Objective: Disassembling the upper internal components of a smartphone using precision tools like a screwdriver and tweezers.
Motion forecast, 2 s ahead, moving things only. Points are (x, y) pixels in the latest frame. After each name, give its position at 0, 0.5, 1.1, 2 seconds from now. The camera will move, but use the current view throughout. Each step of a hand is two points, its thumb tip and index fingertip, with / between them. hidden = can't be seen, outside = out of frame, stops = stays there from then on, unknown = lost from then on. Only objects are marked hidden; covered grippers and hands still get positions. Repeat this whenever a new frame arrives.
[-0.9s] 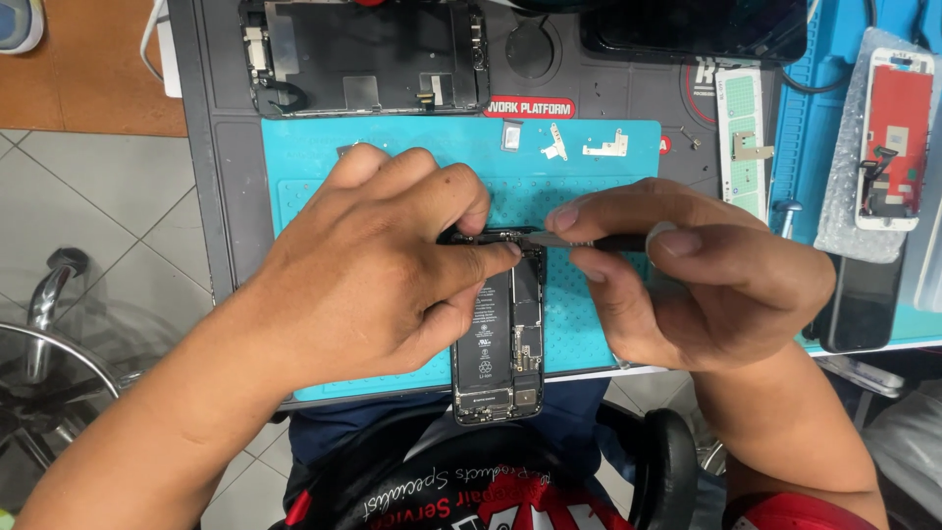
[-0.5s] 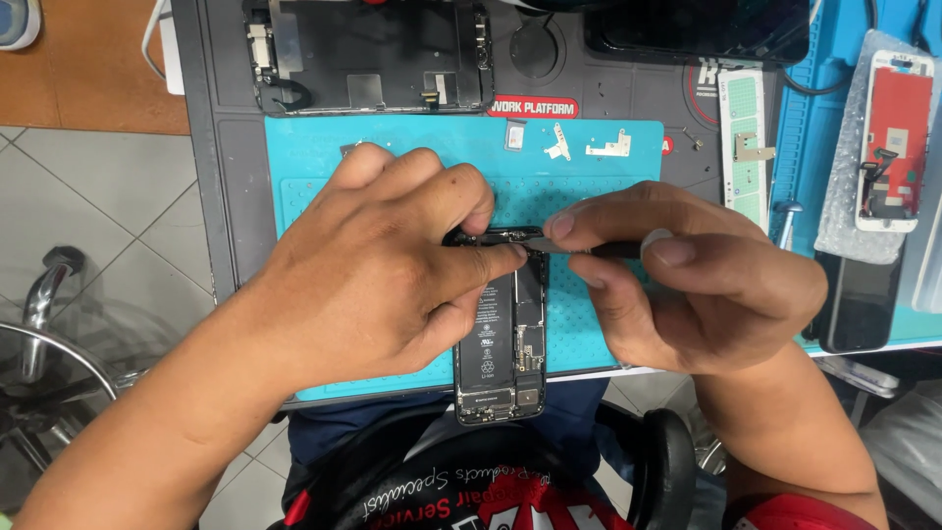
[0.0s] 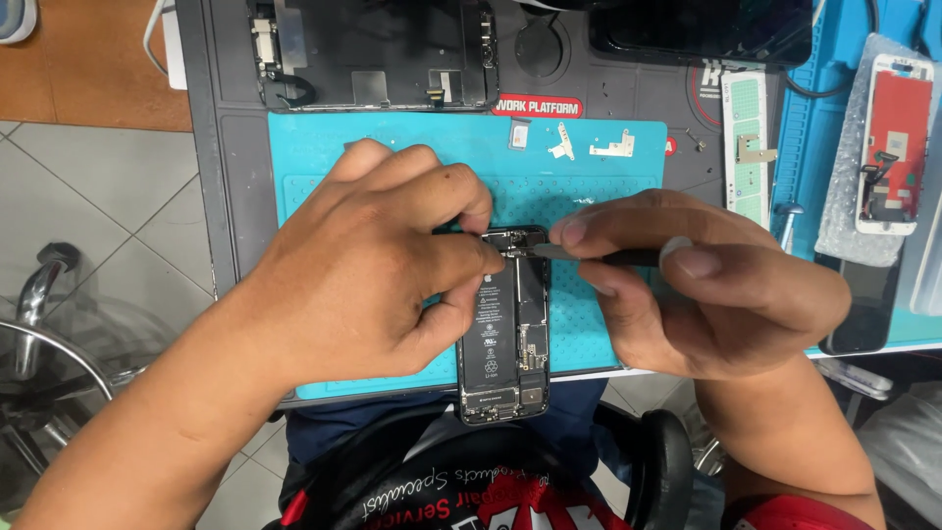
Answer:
left hand: (469, 281)/(493, 278) (471, 274)/(491, 270) (466, 269)/(484, 258) (465, 277)/(493, 232)
right hand: (600, 277)/(674, 257) (588, 278)/(656, 267) (598, 283)/(674, 283) (692, 287)/(601, 248)

